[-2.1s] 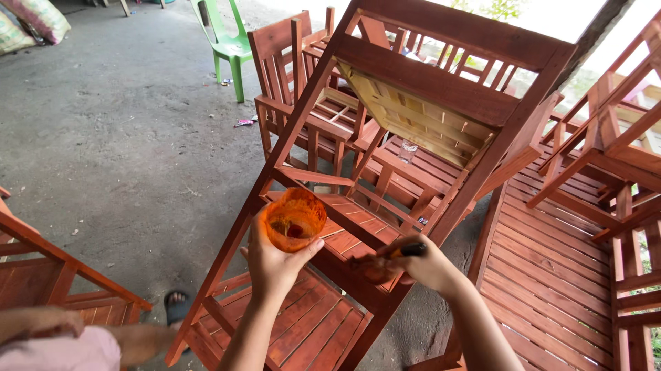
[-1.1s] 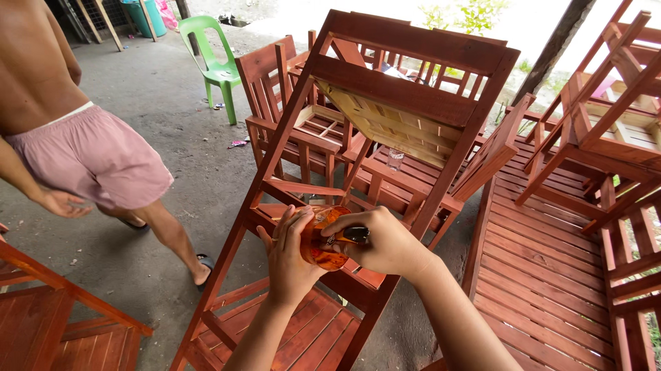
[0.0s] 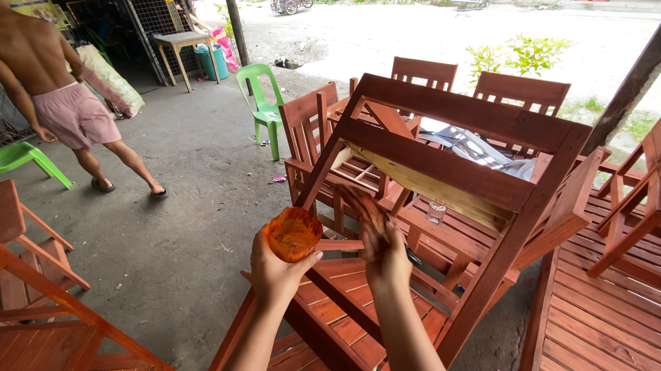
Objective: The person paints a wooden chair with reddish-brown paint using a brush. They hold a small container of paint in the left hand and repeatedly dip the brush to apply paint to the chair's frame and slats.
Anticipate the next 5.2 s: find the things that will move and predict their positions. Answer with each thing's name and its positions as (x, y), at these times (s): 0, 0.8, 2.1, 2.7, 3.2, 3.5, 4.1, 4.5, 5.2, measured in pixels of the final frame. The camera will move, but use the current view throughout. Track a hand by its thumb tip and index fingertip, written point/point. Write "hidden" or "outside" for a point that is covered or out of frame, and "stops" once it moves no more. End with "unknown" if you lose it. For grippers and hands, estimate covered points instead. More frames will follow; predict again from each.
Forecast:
orange plastic paint cup: (293, 234) (283, 235) (274, 239) (265, 241) (257, 242) (251, 246) (254, 247) stops
paintbrush with yellow and black handle: (370, 216) (356, 181) (337, 240) (328, 260) (320, 243) (313, 241) (322, 242) (337, 241) (344, 240)
left hand: (319, 253)/(277, 226) (308, 252)/(269, 226) (298, 254)/(258, 230) (290, 255)/(249, 233) (284, 255)/(242, 234) (279, 258)/(236, 237) (280, 259)/(238, 239) stops
right hand: (391, 226)/(386, 219) (368, 186)/(357, 183) (342, 236)/(341, 241) (331, 251)/(329, 251) (325, 238)/(323, 239) (319, 235)/(319, 236) (329, 236)/(330, 234) (340, 239)/(341, 239) (343, 239)/(344, 237)

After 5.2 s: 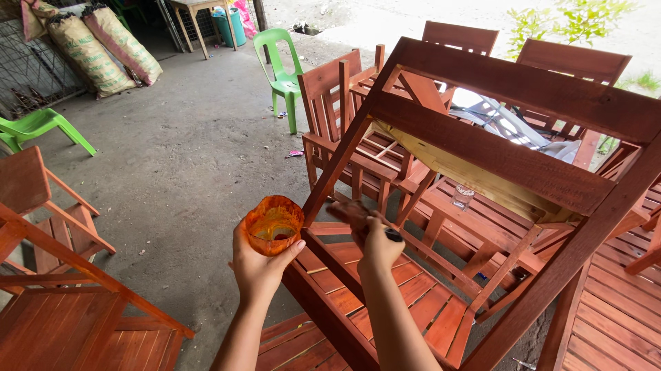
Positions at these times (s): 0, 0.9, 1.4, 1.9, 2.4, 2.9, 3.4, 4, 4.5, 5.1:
orange plastic paint cup: (274, 226) (291, 218) (282, 220) (273, 222) (253, 235) (250, 238) (243, 253) (241, 271) (238, 295) (236, 306)
paintbrush with yellow and black handle: (365, 221) (357, 221) (391, 162) (369, 163) (321, 210) (359, 145) (300, 256) (343, 194) (281, 334) (310, 269)
left hand: (300, 240)/(257, 216) (317, 234)/(276, 207) (308, 237)/(267, 211) (301, 237)/(256, 211) (281, 245)/(236, 223) (278, 250)/(235, 227) (271, 267)/(225, 244) (269, 285)/(224, 261) (265, 310)/(220, 283) (262, 323)/(218, 295)
right hand: (364, 219)/(365, 217) (366, 215)/(364, 213) (396, 164)/(395, 153) (368, 156)/(380, 133) (326, 224)/(309, 208) (358, 151)/(351, 138) (309, 276)/(290, 257) (345, 206)/(335, 191) (279, 333)/(277, 329) (316, 286)/(300, 268)

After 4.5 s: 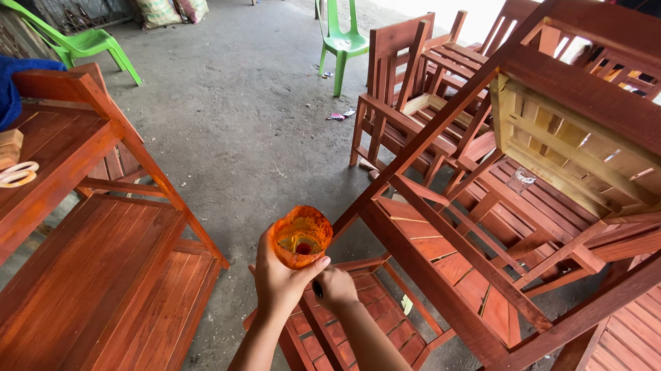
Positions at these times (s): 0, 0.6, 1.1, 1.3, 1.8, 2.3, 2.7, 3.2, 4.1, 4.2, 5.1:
orange plastic paint cup: (302, 237) (297, 247) (297, 253) (301, 254) (294, 262) (301, 257) (293, 263) (287, 263) (272, 270) stops
paintbrush with yellow and black handle: (318, 283) (358, 230) (336, 279) (379, 282) (373, 256) (364, 254) (355, 269) (369, 256) (344, 287) (343, 291) (322, 296)
left hand: (326, 256)/(285, 224) (320, 267)/(280, 234) (321, 273)/(283, 238) (326, 274)/(290, 240) (318, 283)/(285, 250) (325, 278)/(292, 245) (317, 282)/(285, 249) (311, 283)/(276, 248) (295, 292)/(263, 258) stops
right hand: (317, 282)/(315, 278) (360, 246)/(348, 226) (330, 280)/(329, 266) (393, 275)/(387, 268) (382, 260)/(372, 252) (376, 262)/(369, 257) (365, 271)/(359, 268) (382, 261)/(374, 253) (354, 288)/(350, 279) (347, 289)/(347, 281) (330, 292)/(329, 289)

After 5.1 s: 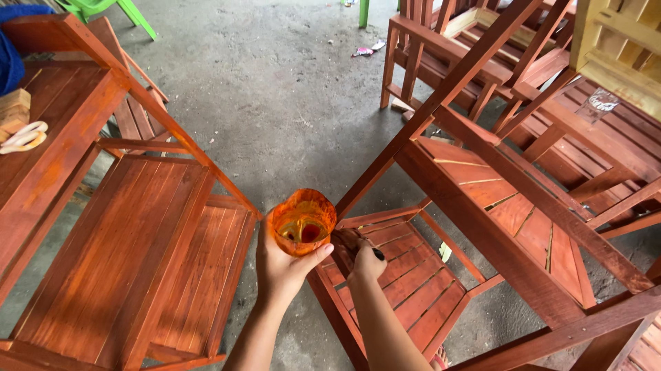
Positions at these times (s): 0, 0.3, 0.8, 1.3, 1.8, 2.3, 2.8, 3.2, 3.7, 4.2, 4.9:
orange plastic paint cup: (303, 222) (307, 216) (320, 213) (321, 217) (322, 212) (328, 220) (427, 253) (460, 278) (453, 278) (458, 280) (468, 274)
paintbrush with yellow and black handle: (356, 244) (395, 213) (367, 249) (391, 203) (377, 223) (367, 234) (597, 318) outside outside outside outside
left hand: (328, 243)/(291, 208) (335, 238)/(296, 201) (347, 236)/(309, 198) (349, 239)/(310, 200) (349, 236)/(311, 198) (354, 244)/(316, 204) (451, 290)/(413, 230) (482, 319)/(443, 252) (475, 317)/(440, 256) (481, 321)/(445, 258) (494, 318)/(453, 247)
right hand: (365, 240)/(364, 237) (411, 212)/(403, 203) (374, 241)/(364, 238) (402, 215)/(397, 205) (389, 226)/(381, 224) (359, 227)/(356, 224) (581, 324)/(601, 300) (625, 363)/(645, 350) outside/(610, 367) outside outside

